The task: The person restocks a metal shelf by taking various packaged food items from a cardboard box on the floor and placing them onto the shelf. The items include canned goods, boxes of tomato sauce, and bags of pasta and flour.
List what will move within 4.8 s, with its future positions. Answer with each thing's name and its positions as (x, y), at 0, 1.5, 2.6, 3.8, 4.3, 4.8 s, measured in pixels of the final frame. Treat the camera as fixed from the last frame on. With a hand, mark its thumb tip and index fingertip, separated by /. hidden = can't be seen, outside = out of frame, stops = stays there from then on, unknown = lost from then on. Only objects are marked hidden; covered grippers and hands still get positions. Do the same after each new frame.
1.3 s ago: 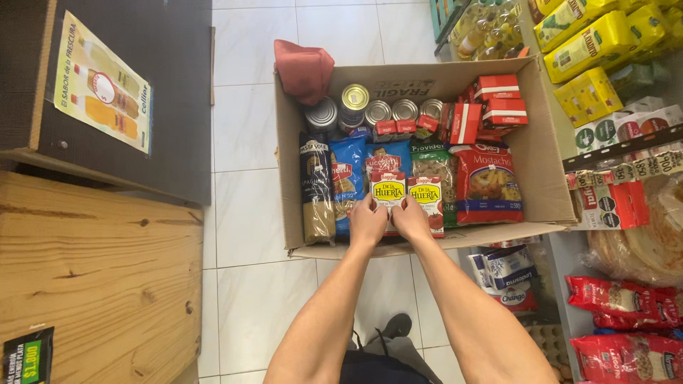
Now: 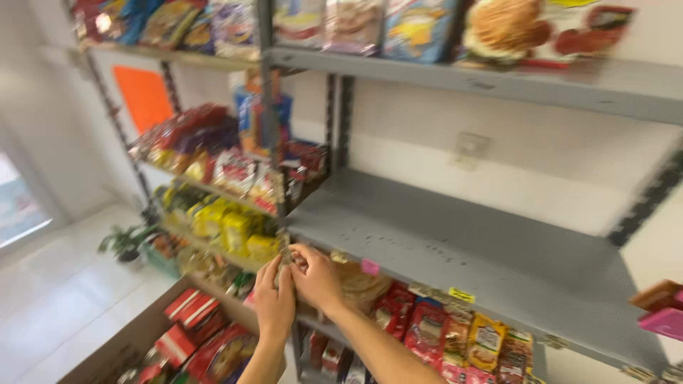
De la Huerta tomato carton: hidden (577, 2) outside outside outside outside
left hand: (283, 269)/(281, 256) (570, 36)/(543, 23) (485, 24)/outside outside outside outside
right hand: (295, 266)/(289, 249) (575, 34)/(563, 31) (511, 6)/(515, 3) outside outside outside

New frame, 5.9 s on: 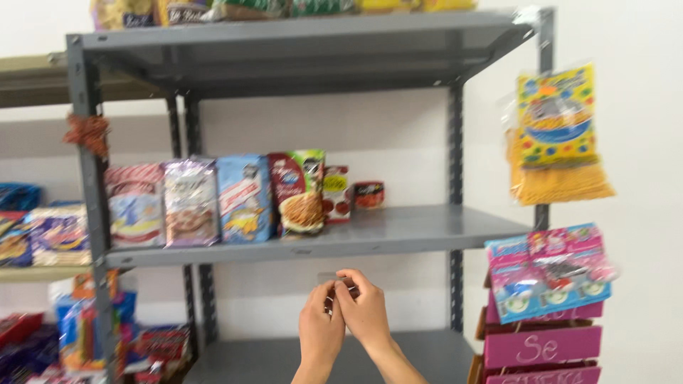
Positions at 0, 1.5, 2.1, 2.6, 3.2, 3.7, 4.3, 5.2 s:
De la Huerta tomato carton: (336, 193) (338, 190) (396, 190) (340, 191) outside outside hidden hidden
left hand: (336, 296)/(344, 287) (347, 208)/(336, 202) (397, 200)/(390, 196) (341, 210)/(339, 203) outside unknown
right hand: (340, 285)/(335, 277) (338, 195)/(338, 190) (413, 188)/(411, 186) (378, 189)/(372, 175) outside outside unknown

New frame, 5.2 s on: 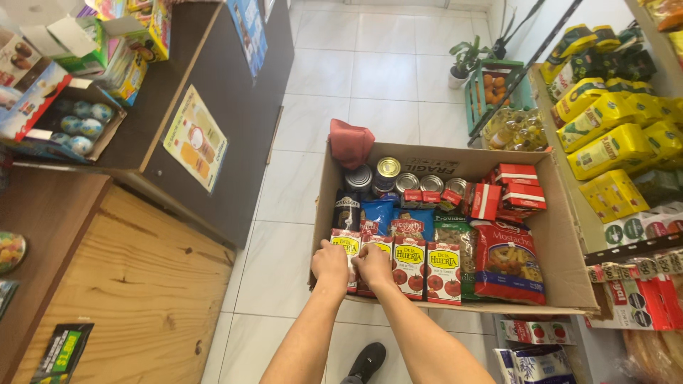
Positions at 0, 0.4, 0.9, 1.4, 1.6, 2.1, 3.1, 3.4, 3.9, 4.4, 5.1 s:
De la Huerta tomato carton: (344, 257) (330, 264) stops
Pomarola sauce pouch, red and green: hidden hidden hidden hidden hidden hidden hidden (622, 94) (413, 217) (411, 253) (395, 257)
left hand: (337, 260)/(333, 253) (441, 244)/(431, 239) outside unknown
right hand: (353, 260)/(359, 257) (446, 242)/(446, 248) outside unknown

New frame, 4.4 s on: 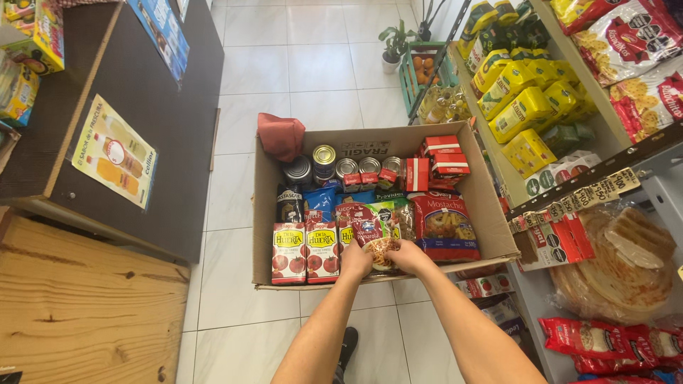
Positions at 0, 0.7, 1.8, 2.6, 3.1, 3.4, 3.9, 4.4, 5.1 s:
Pomarola sauce pouch, red and green: (372, 236) (354, 247) stops
Tuco sauce pouch, red and purple: hidden hidden hidden hidden hidden hidden (516, 92) (387, 211) (384, 235)
left hand: (371, 252)/(361, 245) (514, 231)/(513, 213) unknown
right hand: (379, 257)/(387, 249) (510, 230)/(505, 218) unknown

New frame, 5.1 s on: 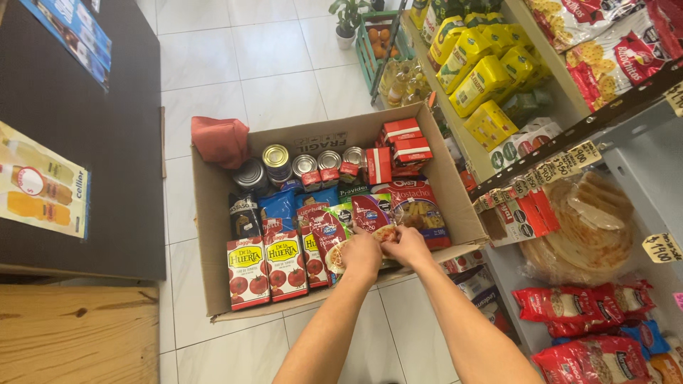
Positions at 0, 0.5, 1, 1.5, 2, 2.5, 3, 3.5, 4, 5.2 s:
Tuco sauce pouch, red and purple: (375, 224) (378, 225) hidden hidden hidden hidden hidden hidden (371, 245) (371, 245)
left hand: (370, 241)/(353, 231) (383, 247)/(380, 250) (663, 250)/(640, 226) unknown
right hand: (377, 246)/(390, 231) (392, 248)/(398, 235) outside unknown

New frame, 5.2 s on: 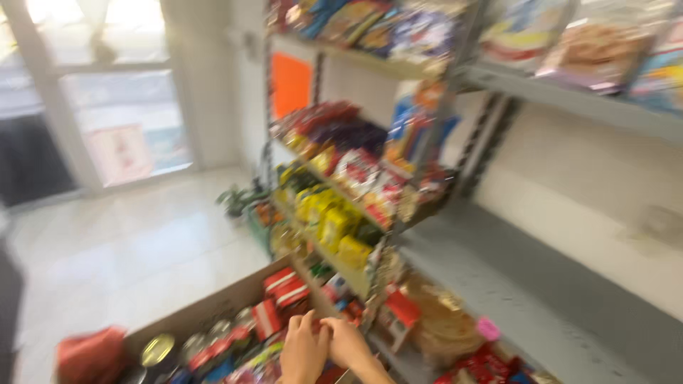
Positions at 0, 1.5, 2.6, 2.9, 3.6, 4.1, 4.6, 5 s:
Tuco sauce pouch, red and purple: hidden outside outside outside (189, 296) outside outside hidden
left hand: (324, 326)/(315, 311) outside outside (679, 47)/(661, 22) (175, 307)/(174, 300) outside outside outside/(205, 380)
right hand: (324, 334)/(317, 324) outside outside outside (191, 304)/(198, 304) outside outside outside/(239, 372)

